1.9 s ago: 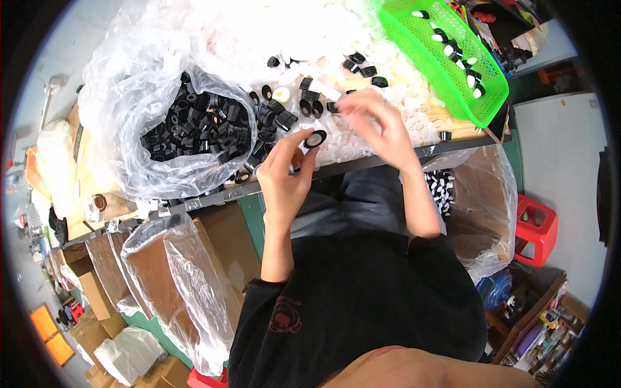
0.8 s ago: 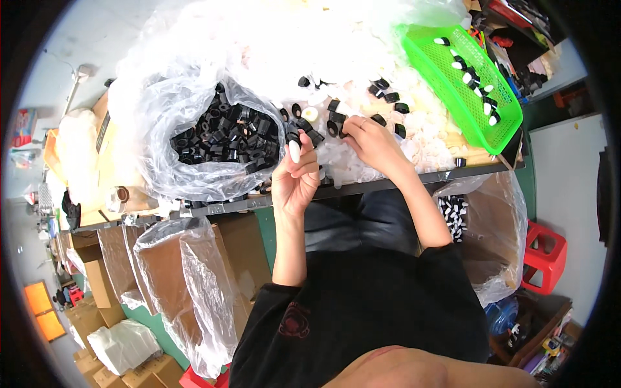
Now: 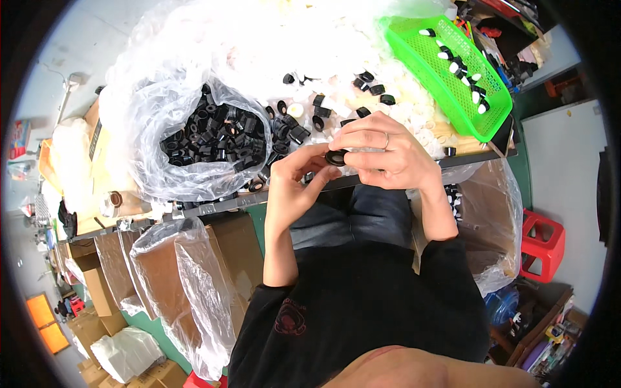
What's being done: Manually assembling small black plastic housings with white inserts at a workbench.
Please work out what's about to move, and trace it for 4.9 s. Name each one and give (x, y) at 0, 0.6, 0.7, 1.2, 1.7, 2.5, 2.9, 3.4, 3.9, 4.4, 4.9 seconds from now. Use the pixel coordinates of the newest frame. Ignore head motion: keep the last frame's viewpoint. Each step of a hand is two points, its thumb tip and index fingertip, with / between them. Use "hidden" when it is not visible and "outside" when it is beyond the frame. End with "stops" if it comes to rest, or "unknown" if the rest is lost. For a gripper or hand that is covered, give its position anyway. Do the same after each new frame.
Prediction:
black housing with white tip: (336, 157) (331, 157) (328, 156) (303, 127) (343, 75) (324, 72) (321, 74) (326, 77) (330, 84) (332, 84) (439, 47)
left hand: (330, 169)/(332, 149) (339, 169)/(332, 144) (336, 168)/(329, 145) (306, 136)/(302, 120) (342, 84)/(344, 70) (328, 85)/(322, 64) (324, 85)/(318, 66) (326, 87)/(324, 73) (317, 93)/(322, 84) (320, 93)/(325, 85) (215, 127)/(207, 114)
right hand: (358, 168)/(349, 162) (346, 164)/(344, 153) (344, 165)/(341, 156) (391, 98)/(388, 89) (406, 99)/(402, 93) (330, 76)/(342, 74) (327, 77)/(341, 73) (329, 86)/(324, 71) (330, 93)/(335, 79) (333, 99)/(346, 84) (423, 40)/(444, 35)

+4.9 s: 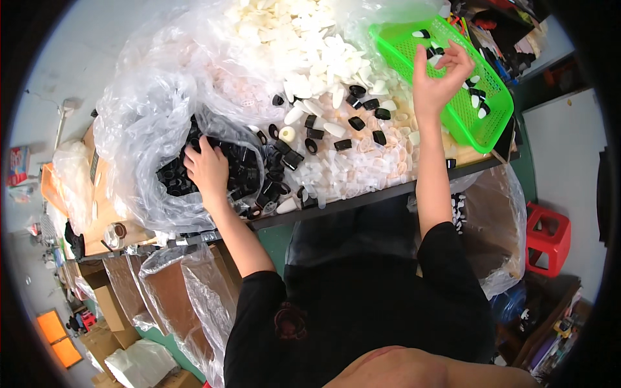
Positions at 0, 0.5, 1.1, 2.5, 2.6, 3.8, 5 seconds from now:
black oval housing: hidden (196, 120) (301, 98) (313, 98) (313, 98) (317, 93) (319, 99)
white tapered insert: hidden hidden (320, 101) (328, 96) (327, 96) (308, 103) (311, 108)
left hand: (210, 153)/(201, 140) (206, 127)/(199, 125) (301, 102)/(300, 90) (308, 102)/(310, 87) (308, 103)/(307, 87) (310, 104)/(312, 110) (320, 110)/(316, 100)
right hand: (418, 49)/(441, 43) (341, 100)/(337, 98) (339, 119)/(334, 112) (316, 107)/(324, 80) (316, 107)/(326, 80) (324, 102)/(320, 95) (327, 105)/(322, 100)

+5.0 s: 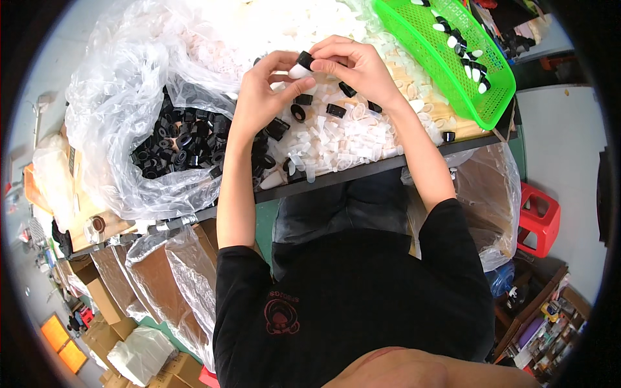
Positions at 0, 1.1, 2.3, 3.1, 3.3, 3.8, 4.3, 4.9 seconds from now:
black oval housing: (306, 61) (300, 64) (282, 52) (306, 62) (309, 60) (311, 58) (310, 64) (310, 63)
white tapered insert: (297, 71) (296, 68) (281, 53) (305, 63) (308, 61) (310, 58) (309, 65) (309, 64)
left hand: (308, 73)/(303, 63) (302, 74)/(298, 56) (283, 63)/(279, 46) (302, 72)/(291, 50) (299, 69)/(297, 52) (296, 69)/(297, 62) (302, 76)/(301, 73) (304, 77)/(304, 69)
right hand: (315, 67)/(309, 62) (320, 64)/(314, 59) (323, 68)/(313, 59) (312, 73)/(304, 52) (313, 71)/(316, 48) (314, 72)/(323, 41) (314, 76)/(329, 53) (315, 74)/(321, 58)

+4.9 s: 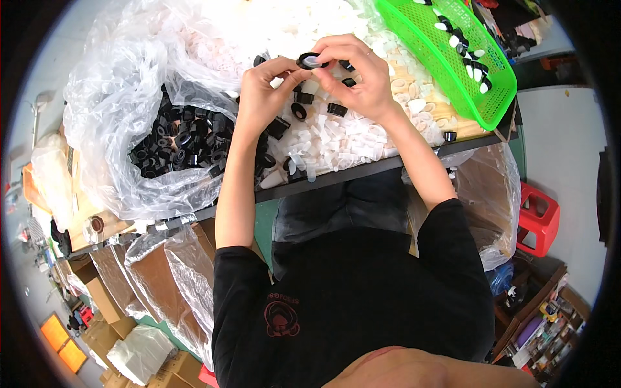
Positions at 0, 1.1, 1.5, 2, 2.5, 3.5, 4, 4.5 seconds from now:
black oval housing: (311, 61) (289, 57) (270, 42) (255, 48) (264, 49) (277, 48) (279, 47) outside
white tapered insert: (310, 62) (289, 58) (270, 43) (255, 49) (264, 50) hidden hidden outside
left hand: (305, 75)/(305, 67) (290, 68)/(289, 48) (269, 54)/(261, 34) (240, 48)/(246, 38) (253, 51)/(258, 39) (265, 52)/(267, 41) (269, 56)/(266, 42) unknown
right hand: (317, 72)/(324, 56) (306, 71)/(298, 64) (298, 112)/(305, 103) (265, 75)/(259, 74) (277, 70)/(270, 67) (279, 53)/(276, 42) (283, 51)/(278, 37) unknown

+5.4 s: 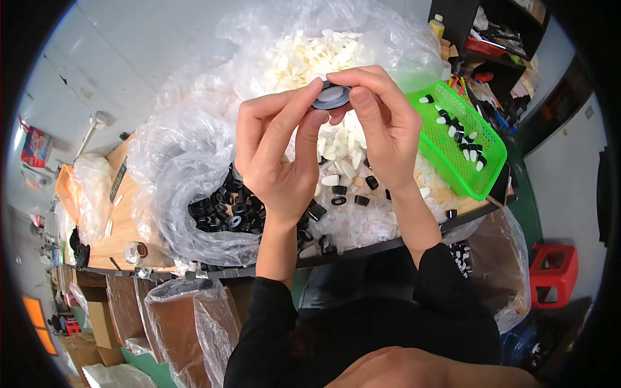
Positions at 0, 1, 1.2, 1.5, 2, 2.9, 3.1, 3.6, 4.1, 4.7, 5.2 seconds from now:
black oval housing: (331, 96) (429, 119) stops
white tapered insert: (331, 95) (430, 126) stops
black oval housing: hidden hidden (237, 171) (333, 157) (338, 165) (339, 166) (343, 166) (333, 161) (345, 165) stops
white tapered insert: hidden hidden hidden hidden hidden (398, 169) (388, 157) (363, 164) (355, 169) stops
left hand: (321, 108)/(316, 83) (239, 201)/(232, 200) (238, 178)/(238, 172) (332, 155)/(337, 148) (331, 160)/(337, 162) (332, 160)/(342, 155) (334, 158)/(345, 156) (323, 156)/(331, 152) (334, 163)/(337, 162) (339, 168)/(342, 165) (336, 167)/(338, 170)
right hand: (355, 91)/(331, 81) (451, 166)/(452, 158) (437, 184)/(436, 179) (394, 198)/(392, 186) (418, 170)/(410, 161) (401, 169)/(402, 161) (390, 163)/(391, 153) (367, 168)/(372, 159) (357, 174)/(362, 169) (357, 173)/(362, 169) (348, 179)/(361, 163)

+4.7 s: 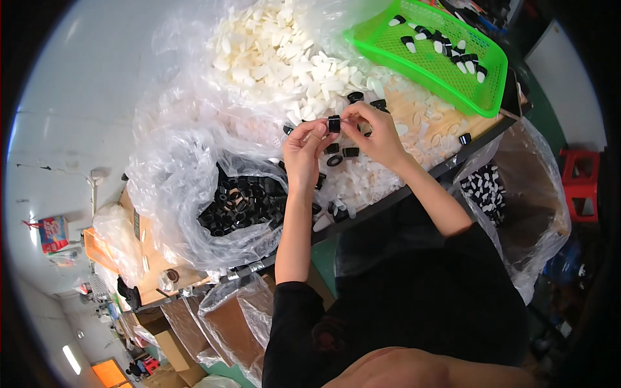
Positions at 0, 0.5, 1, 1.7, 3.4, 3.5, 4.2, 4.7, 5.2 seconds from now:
black oval housing: (334, 124) (330, 125) (337, 119) (335, 125) (334, 125) (334, 125) (341, 127) (347, 132) (349, 136)
white tapered insert: (343, 124) (340, 125) (325, 126) hidden (334, 126) (334, 126) (341, 128) (347, 132) (350, 137)
left hand: (322, 127)/(324, 122) (319, 126)/(321, 128) (327, 126)/(332, 132) (326, 129)/(333, 137) (336, 135)/(330, 119) (337, 135)/(330, 119) (341, 136)/(336, 120) (348, 142)/(345, 124) (356, 149)/(351, 128)
right hand: (342, 126)/(345, 119) (334, 136)/(342, 113) (342, 131)/(342, 124) (343, 133)/(339, 126) (404, 123)/(404, 120) (402, 126)/(402, 123) (370, 163)/(367, 157) (370, 133)/(370, 128) (367, 143)/(358, 137)

